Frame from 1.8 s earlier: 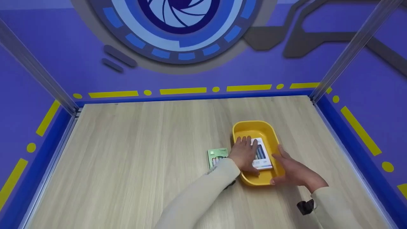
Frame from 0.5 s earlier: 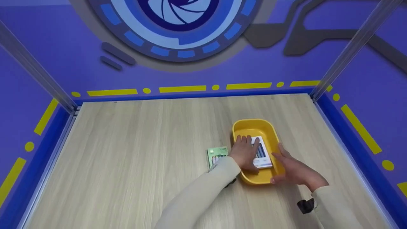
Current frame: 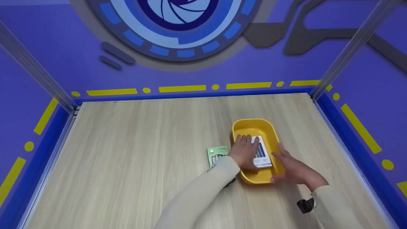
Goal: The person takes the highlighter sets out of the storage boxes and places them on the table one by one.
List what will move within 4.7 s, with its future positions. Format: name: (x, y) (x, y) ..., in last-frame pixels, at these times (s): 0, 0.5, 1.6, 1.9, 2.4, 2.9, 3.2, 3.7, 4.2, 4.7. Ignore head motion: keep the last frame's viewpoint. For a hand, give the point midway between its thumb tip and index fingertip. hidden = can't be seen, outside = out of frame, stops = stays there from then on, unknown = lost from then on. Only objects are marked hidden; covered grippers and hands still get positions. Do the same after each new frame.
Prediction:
white highlighter set box: (259, 152) (259, 152) (258, 152) (258, 151) (260, 153) (258, 152) (257, 152) (255, 151) (252, 151) (251, 151)
left hand: (261, 157) (261, 156) (259, 155) (258, 155) (260, 157) (258, 156) (258, 156) (256, 156) (253, 155) (252, 155)

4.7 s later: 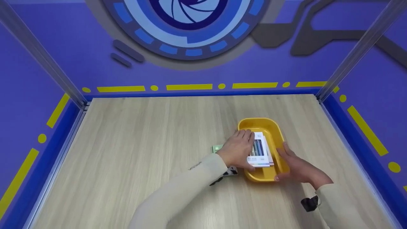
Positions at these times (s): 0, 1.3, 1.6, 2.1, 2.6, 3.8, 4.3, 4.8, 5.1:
white highlighter set box: (256, 149) (245, 148) (242, 149) (240, 148) (236, 148) (231, 149) (227, 149) (221, 151) (219, 152)
left hand: (257, 153) (247, 152) (244, 153) (241, 153) (237, 153) (233, 153) (229, 154) (224, 156) (221, 157)

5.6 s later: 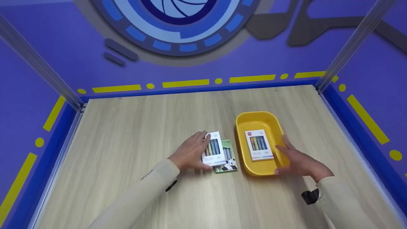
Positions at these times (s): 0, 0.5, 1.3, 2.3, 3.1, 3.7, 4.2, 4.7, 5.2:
white highlighter set box: (212, 149) (208, 152) (202, 156) stops
left hand: (214, 154) (210, 156) (204, 160) (202, 162) (203, 163) (203, 162) (205, 159) unknown

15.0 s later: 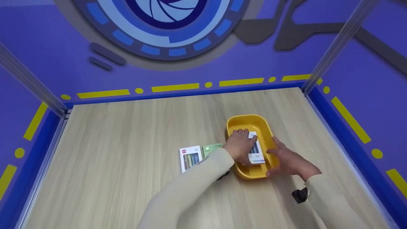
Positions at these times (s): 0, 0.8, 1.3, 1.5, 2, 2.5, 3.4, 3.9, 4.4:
white highlighter set box: (251, 148) (247, 147) (239, 146) (236, 146) (231, 146) (226, 147) (218, 150) (214, 151) (209, 153)
left hand: (256, 154) (252, 153) (245, 152) (242, 152) (237, 152) (232, 153) (224, 155) (221, 157) (215, 159)

